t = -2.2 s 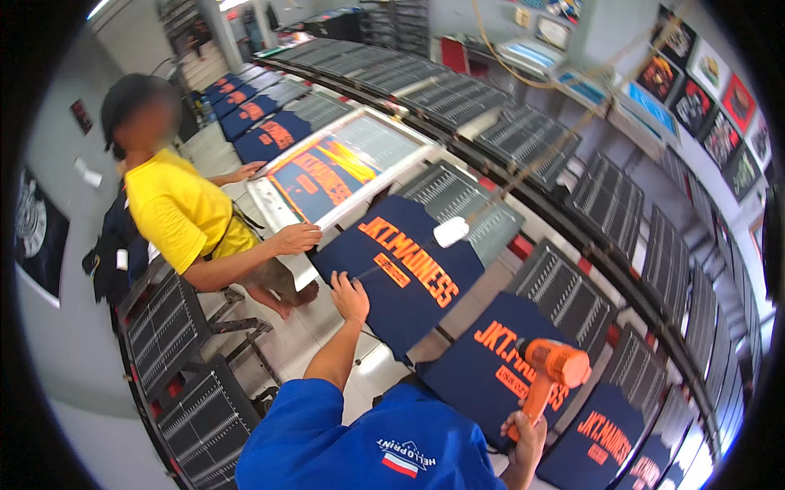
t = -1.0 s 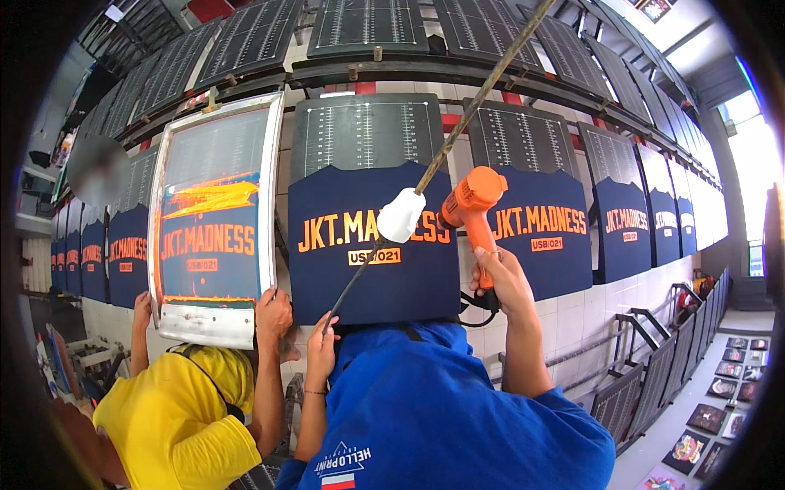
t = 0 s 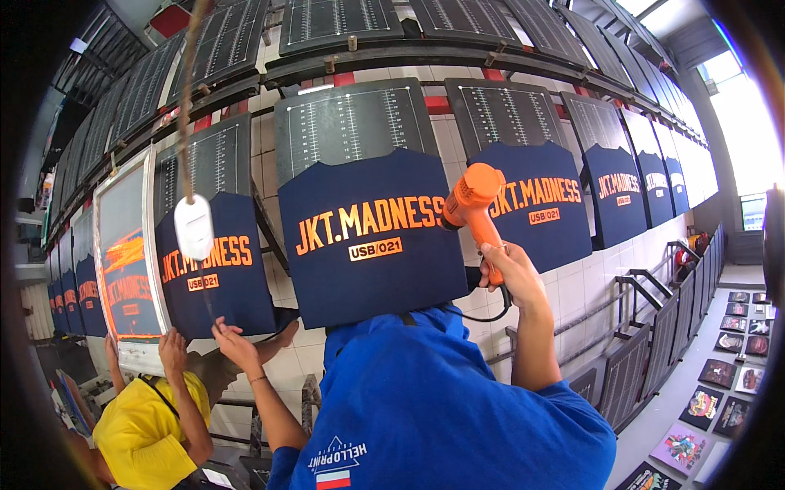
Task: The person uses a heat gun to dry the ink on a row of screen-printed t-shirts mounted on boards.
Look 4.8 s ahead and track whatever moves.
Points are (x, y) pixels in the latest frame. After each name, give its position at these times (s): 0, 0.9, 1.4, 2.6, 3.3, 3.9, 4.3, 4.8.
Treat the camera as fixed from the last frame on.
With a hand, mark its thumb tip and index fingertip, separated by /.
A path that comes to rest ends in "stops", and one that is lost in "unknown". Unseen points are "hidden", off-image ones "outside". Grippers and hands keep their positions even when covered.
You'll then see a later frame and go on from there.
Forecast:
orange heat gun: (473, 205) (450, 193) (454, 181) (436, 210) (417, 178) (402, 180) (413, 210) (388, 210)
power cord with white socket: (194, 227) (168, 285) (186, 243) (199, 243) (210, 244) (215, 240) (209, 244) (205, 241)
left hand: (220, 324)/(223, 318) (209, 342)/(211, 343) (218, 331)/(216, 337) stops
right hand: (483, 244)/(481, 256) (455, 234)/(457, 246) (458, 223)/(456, 232) (438, 256)/(440, 265) (419, 220)/(421, 233) (408, 224)/(410, 234) (419, 254)/(420, 257) (397, 256)/(403, 264)

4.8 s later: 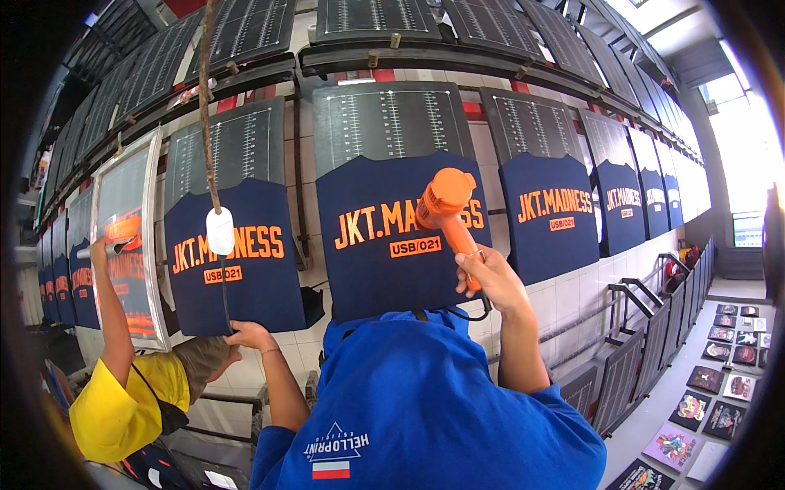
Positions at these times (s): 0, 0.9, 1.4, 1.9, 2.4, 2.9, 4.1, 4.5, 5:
orange heat gun: (446, 209) (451, 214) (433, 201) (426, 187) (422, 216) (412, 204) (392, 222) (385, 200) (384, 193)
power cord with white socket: (220, 230) (208, 241) (230, 238) (229, 229) (228, 230) (230, 235) (235, 231) stops
right hand: (456, 254)/(456, 262) (465, 258)/(459, 264) (443, 246)/(444, 255) (436, 232)/(437, 243) (441, 259)/(444, 267) (432, 244)/(434, 254) (415, 268)/(421, 276) (405, 247)/(408, 253) (400, 237)/(404, 246)

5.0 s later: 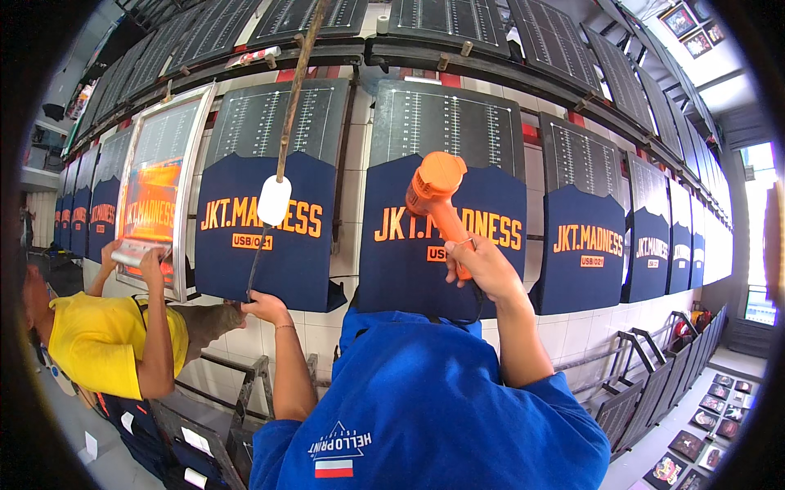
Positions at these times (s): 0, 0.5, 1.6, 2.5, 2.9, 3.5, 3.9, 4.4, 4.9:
orange heat gun: (438, 196) (411, 201) (416, 226) (398, 215) (405, 195) (427, 197) (434, 195) (414, 223) (443, 225)
right hand: (446, 242)/(446, 252) (428, 247)/(431, 254) (432, 274)/(436, 281) (418, 264)/(421, 270) (419, 242)/(423, 247) (432, 248)/(434, 254) (439, 245)/(439, 251) (427, 277)/(429, 283) (450, 277)/(450, 282)

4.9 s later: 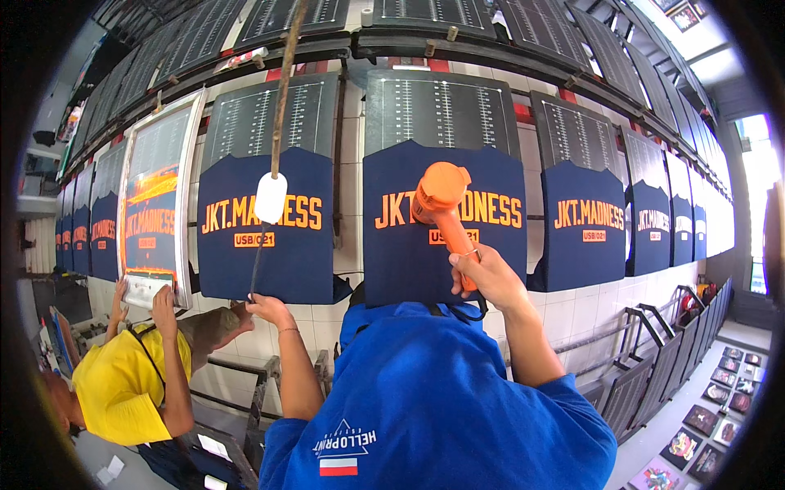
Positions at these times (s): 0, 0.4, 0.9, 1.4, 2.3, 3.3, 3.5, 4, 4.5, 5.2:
orange heat gun: (443, 206) (457, 224) (463, 228) (476, 229) (501, 231) (465, 238) (393, 234) (345, 212) (301, 191) (302, 200)
power cord with white socket: (270, 197) (227, 196) (240, 194) (230, 187) (243, 183) (147, 194) (118, 213) (130, 233) (150, 223) (148, 224)
left hand: (249, 294)/(247, 298) (226, 287)/(218, 291) (229, 282)/(219, 289) (230, 282)/(219, 288) (229, 281)/(219, 286) (160, 288)/(158, 288) (142, 282)/(140, 282) (145, 280)/(147, 284) (147, 284)/(155, 289) (148, 282)/(158, 291)
right hand: (453, 257)/(454, 262) (466, 272)/(466, 280) (464, 278)/(465, 284) (481, 275)/(478, 281) (501, 275)/(497, 280) (461, 289)/(459, 289) (386, 290)/(389, 289) unknown

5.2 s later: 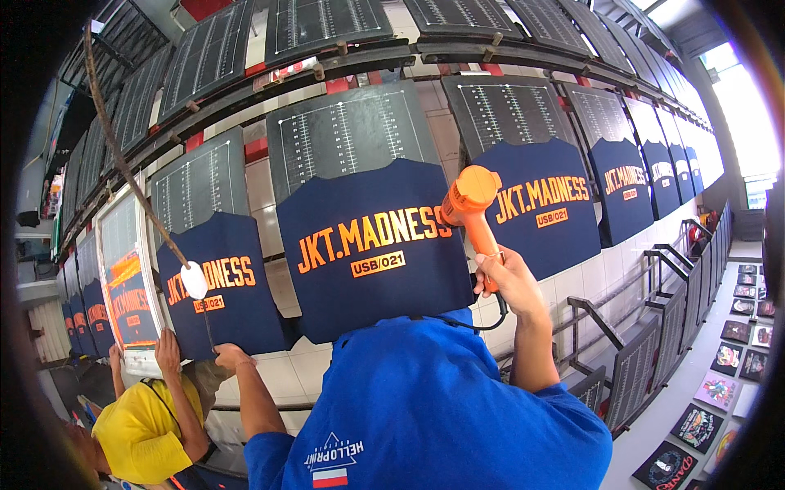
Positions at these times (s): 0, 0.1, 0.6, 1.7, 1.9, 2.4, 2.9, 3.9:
orange heat gun: (472, 207) (476, 211) (473, 224) (450, 192) (444, 197) (429, 199) (447, 224) (422, 224)
power cord with white socket: (194, 281) (190, 290) (178, 263) (190, 277) (189, 263) (194, 268) (180, 266) (178, 290)
right hand: (479, 255)/(477, 260) (481, 259)/(479, 264) (479, 271)/(478, 275) (458, 240)/(458, 244) (454, 245)/(453, 249) (444, 247)/(446, 252) (460, 272)/(461, 275) (429, 269)/(431, 273)

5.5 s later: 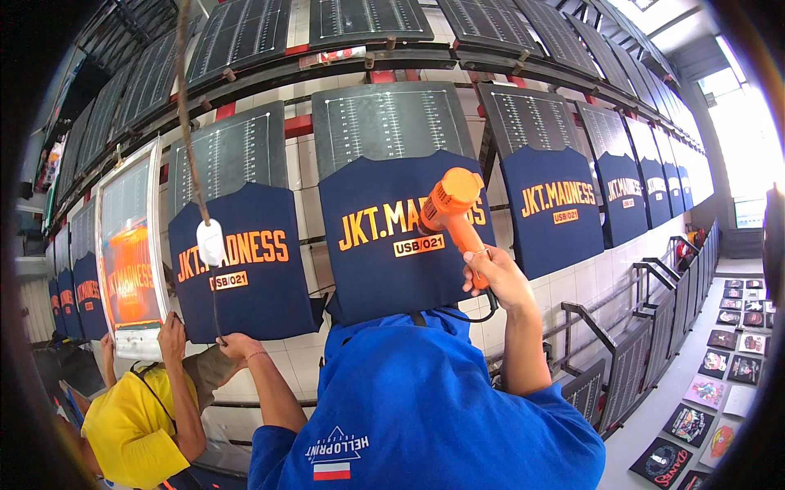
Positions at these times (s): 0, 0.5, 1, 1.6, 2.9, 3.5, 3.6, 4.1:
orange heat gun: (454, 209) (451, 186) (430, 185) (433, 210) (426, 214) (418, 201) (419, 191) (403, 191)
power cord with white socket: (211, 243) (221, 233) (217, 229) (224, 228) (231, 227) (227, 222) (227, 220) (225, 214)
right hand: (464, 253)/(463, 260) (458, 224)/(457, 238) (438, 230)/(438, 240) (441, 257)/(442, 263) (438, 263)/(440, 266) (434, 246)/(437, 252) (432, 236)/(434, 241) (424, 232)/(426, 238)

